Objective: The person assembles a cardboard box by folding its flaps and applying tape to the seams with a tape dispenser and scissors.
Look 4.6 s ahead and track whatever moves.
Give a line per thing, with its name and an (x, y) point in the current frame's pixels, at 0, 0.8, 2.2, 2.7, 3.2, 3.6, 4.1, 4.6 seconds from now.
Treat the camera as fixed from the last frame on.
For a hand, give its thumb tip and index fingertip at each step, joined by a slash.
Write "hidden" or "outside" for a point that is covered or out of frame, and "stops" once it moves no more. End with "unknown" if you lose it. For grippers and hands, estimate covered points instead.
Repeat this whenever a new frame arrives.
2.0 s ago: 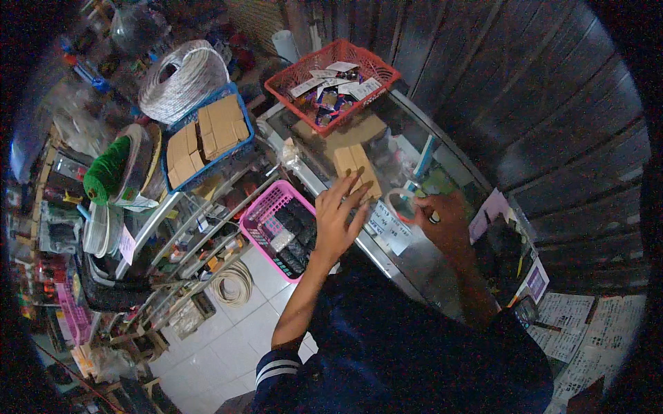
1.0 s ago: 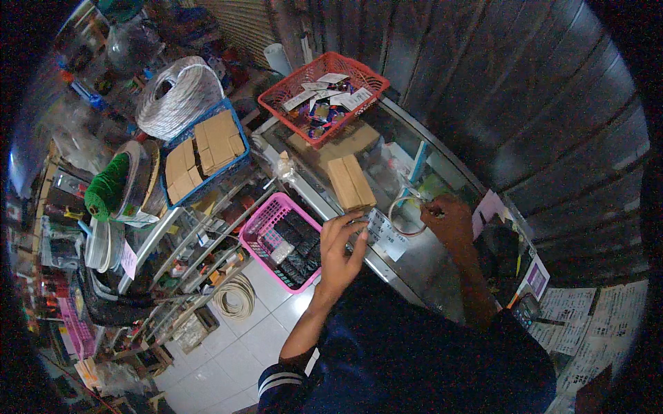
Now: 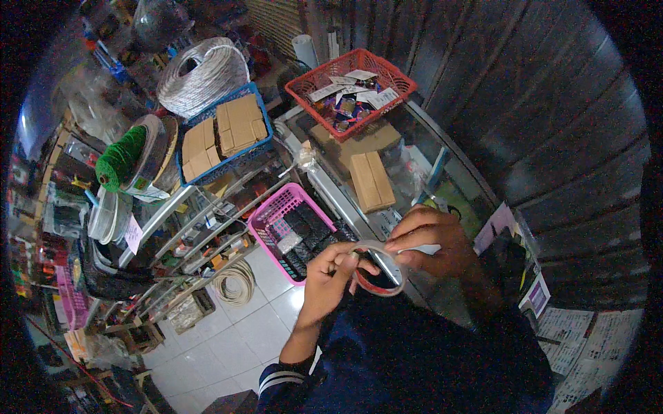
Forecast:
clear tape roll: (376, 268) (386, 281) (405, 292) (396, 289) (367, 269) (365, 279) stops
black-handled scissors: (442, 209) (442, 209) (445, 215) (447, 212) (410, 232) (404, 258) (403, 260) (401, 253)
left hand: (354, 253)/(364, 246) (393, 284)/(376, 256) (410, 291)/(402, 286) (406, 298)/(402, 272) (382, 283)/(377, 239) (382, 294)/(381, 248) (386, 296)/(387, 249) (382, 292)/(379, 241)
right hand: (397, 262)/(393, 245) (393, 273)/(391, 267) (450, 228)/(455, 210) (450, 226)/(449, 205) (421, 259)/(408, 222) (426, 282)/(397, 247) (426, 285)/(401, 249) (430, 275)/(405, 241)

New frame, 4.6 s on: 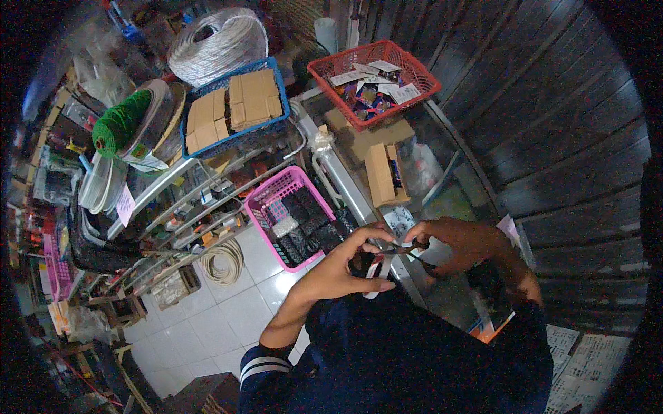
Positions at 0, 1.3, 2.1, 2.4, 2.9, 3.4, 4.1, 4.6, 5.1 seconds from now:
clear tape roll: (375, 273) hidden (418, 249) stops
black-handled scissors: (408, 252) (449, 216) stops
left hand: (389, 291)/(391, 239) (383, 252)/(422, 245) (384, 258)/(381, 241) (377, 225)/(369, 195) (382, 211)/(384, 180) (381, 212)/(388, 180) (385, 211)/(394, 186) stops
right hand: (435, 277)/(413, 241) (435, 255)/(432, 240) (404, 242)/(402, 225) (403, 237)/(402, 207) (393, 228)/(395, 194) (398, 229)/(393, 204) (400, 230)/(395, 206) (401, 234)/(397, 205) (401, 234)/(400, 204)

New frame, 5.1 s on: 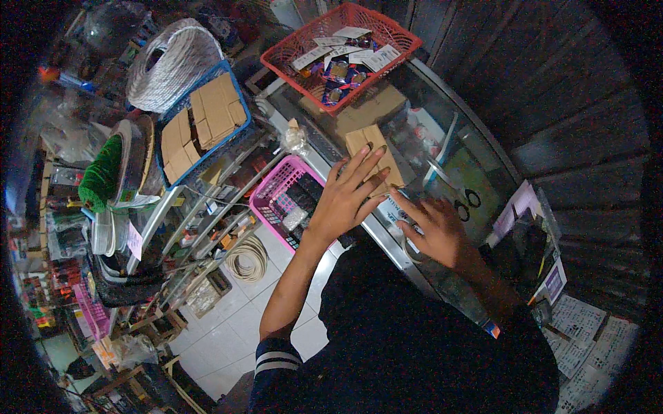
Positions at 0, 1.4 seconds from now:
left hand: (382, 200)/(388, 171) (387, 187)/(385, 156)
right hand: (402, 223)/(395, 192) (386, 130)/(388, 114)

